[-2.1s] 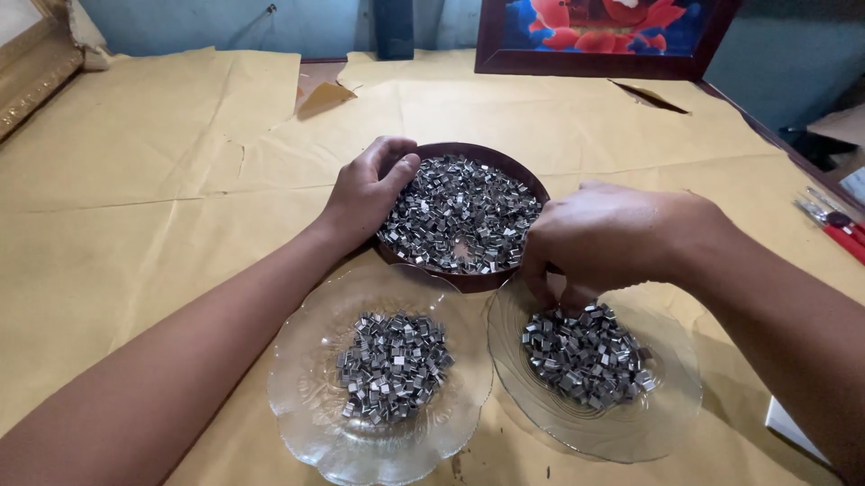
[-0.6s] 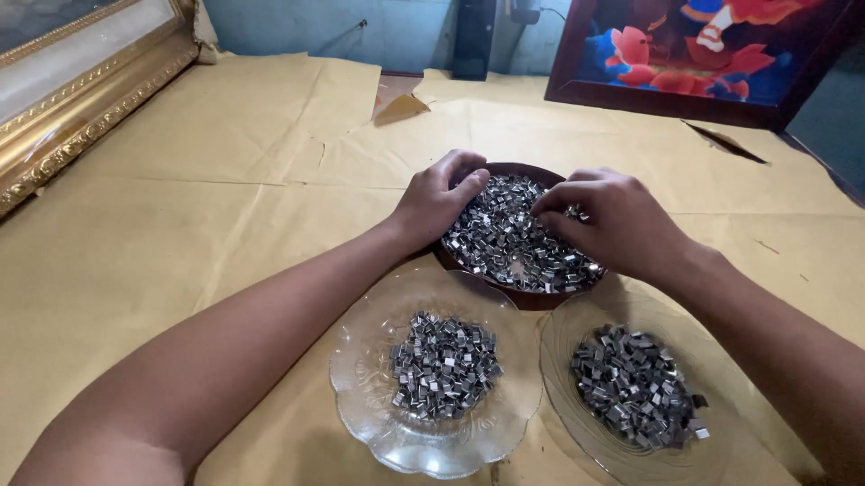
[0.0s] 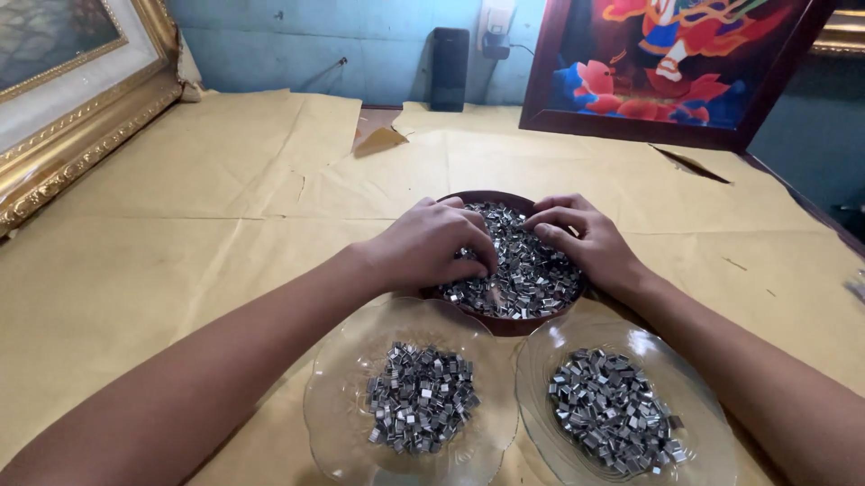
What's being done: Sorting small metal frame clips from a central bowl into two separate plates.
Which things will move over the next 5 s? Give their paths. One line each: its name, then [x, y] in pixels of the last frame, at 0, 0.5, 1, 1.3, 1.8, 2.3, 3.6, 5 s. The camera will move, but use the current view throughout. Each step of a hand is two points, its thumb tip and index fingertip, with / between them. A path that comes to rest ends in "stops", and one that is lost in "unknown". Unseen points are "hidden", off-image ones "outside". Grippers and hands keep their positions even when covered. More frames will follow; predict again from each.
left hand: [485, 274]/[492, 268] [485, 292]/[490, 287] [504, 275]/[508, 263] [496, 293]/[510, 269] [487, 286]/[492, 277] [471, 284]/[486, 283] [469, 349]/[485, 343] [479, 309]/[485, 303]

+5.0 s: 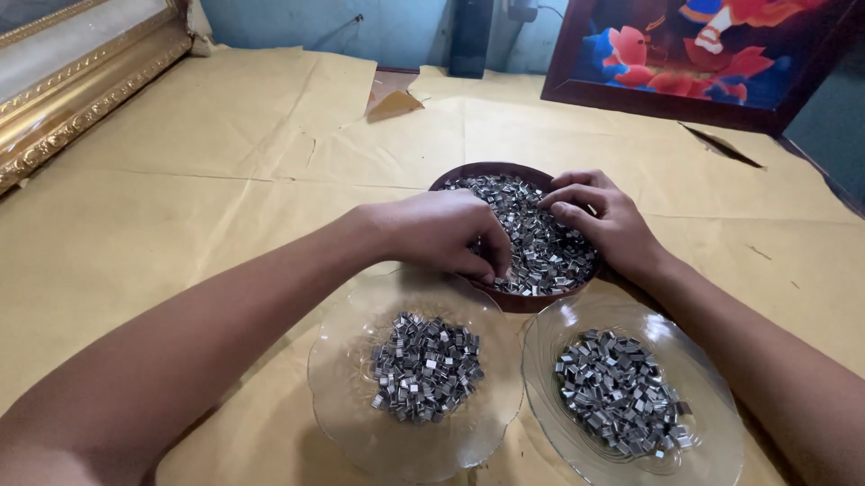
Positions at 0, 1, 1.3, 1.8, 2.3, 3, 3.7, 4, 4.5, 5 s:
small metal frame clip: hidden hidden hidden [506, 236] [506, 232] [512, 234] [456, 317] hidden hidden hidden
left hand: [495, 285]/[502, 279] [509, 267]/[517, 267] [513, 251]/[526, 249] [500, 242]/[509, 229] [504, 239]/[518, 228] [510, 239]/[515, 233] [458, 316]/[472, 319] [466, 306]/[475, 296] [560, 262]/[566, 261] [502, 281]/[506, 274]

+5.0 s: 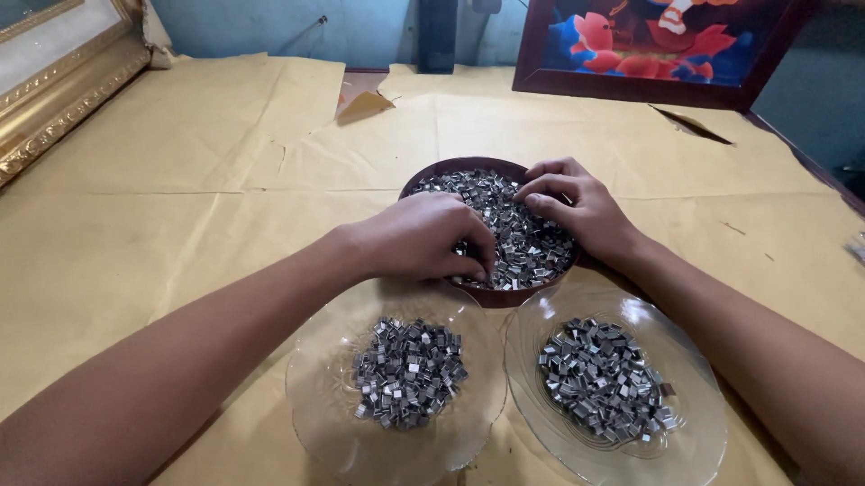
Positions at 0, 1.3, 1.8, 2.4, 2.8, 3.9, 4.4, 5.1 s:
left hand: [483, 279]/[486, 271] [478, 285]/[481, 286] [469, 273]/[473, 262] [479, 258]/[483, 248] [468, 261]/[482, 234] [449, 290]/[475, 275] [475, 262]/[474, 258] [489, 257]/[489, 242]

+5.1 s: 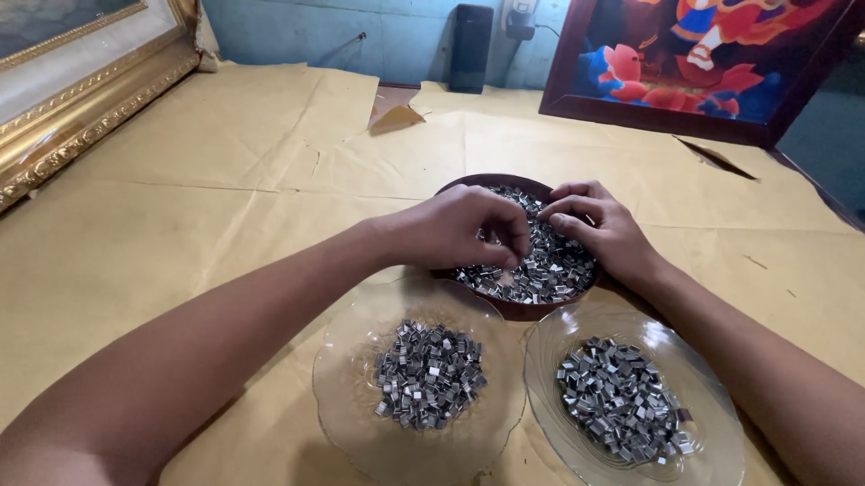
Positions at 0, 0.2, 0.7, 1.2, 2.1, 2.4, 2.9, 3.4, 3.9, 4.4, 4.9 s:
small metal frame clip: hidden hidden hidden hidden [526, 253] [528, 247] [521, 240] [520, 239] [522, 245] [489, 325] [474, 335]
left hand: [520, 270]/[521, 256] [508, 283]/[517, 266] [499, 292]/[509, 284] [497, 275]/[504, 276] [522, 262]/[534, 246] [521, 259]/[526, 231] [518, 248]/[519, 219] [520, 247]/[524, 220] [521, 254]/[527, 227] [487, 338]/[509, 315] [471, 349]/[502, 337]
right hand: [551, 218]/[545, 213] [553, 218]/[546, 213] [554, 219]/[546, 214] [553, 220]/[545, 214] [555, 218]/[548, 212] [542, 246]/[541, 226] [525, 242]/[525, 234] [551, 258]/[565, 266] [585, 203]/[605, 240] [595, 189]/[600, 242] [592, 191]/[594, 244]

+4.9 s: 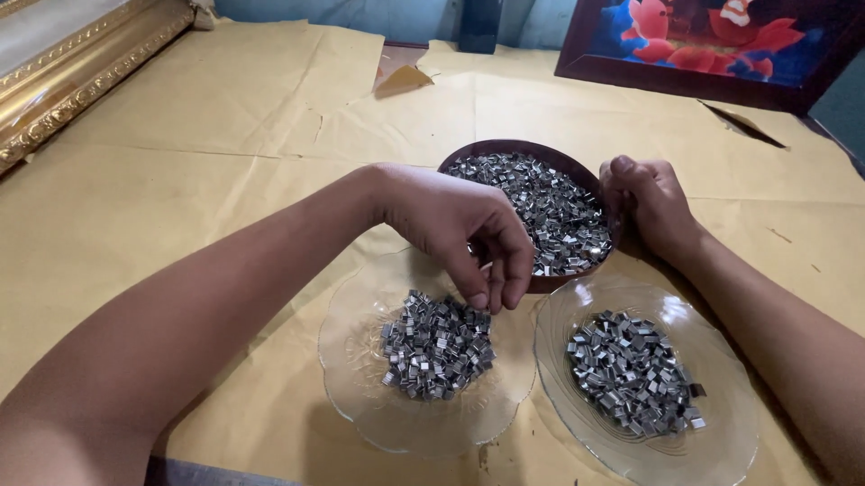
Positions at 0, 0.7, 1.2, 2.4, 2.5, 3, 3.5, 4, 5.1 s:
left hand: [481, 323]/[514, 312] [526, 276]/[526, 263] [525, 213]/[518, 207] [527, 272]/[545, 260] [528, 243]/[535, 236] [501, 252]/[506, 249] [503, 271]/[513, 271] [514, 242]/[521, 240] [515, 262]/[525, 259]

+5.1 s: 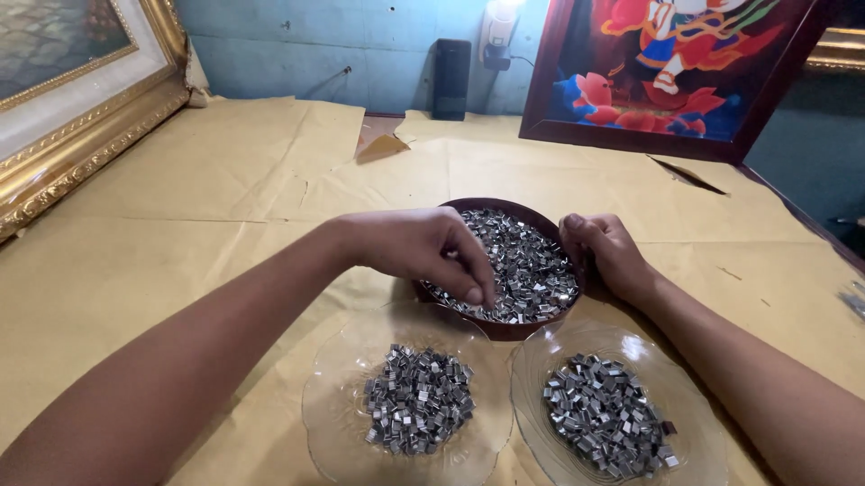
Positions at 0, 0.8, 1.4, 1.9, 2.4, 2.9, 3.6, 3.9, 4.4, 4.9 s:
left hand: [484, 313]/[493, 310] [471, 268]/[462, 288] [460, 280]/[474, 288] [468, 279]/[484, 293] [474, 293]/[482, 296] [467, 300]/[470, 293] [478, 297]/[487, 297] [498, 301]/[496, 296] [487, 300]/[497, 297] [489, 302]/[495, 298]

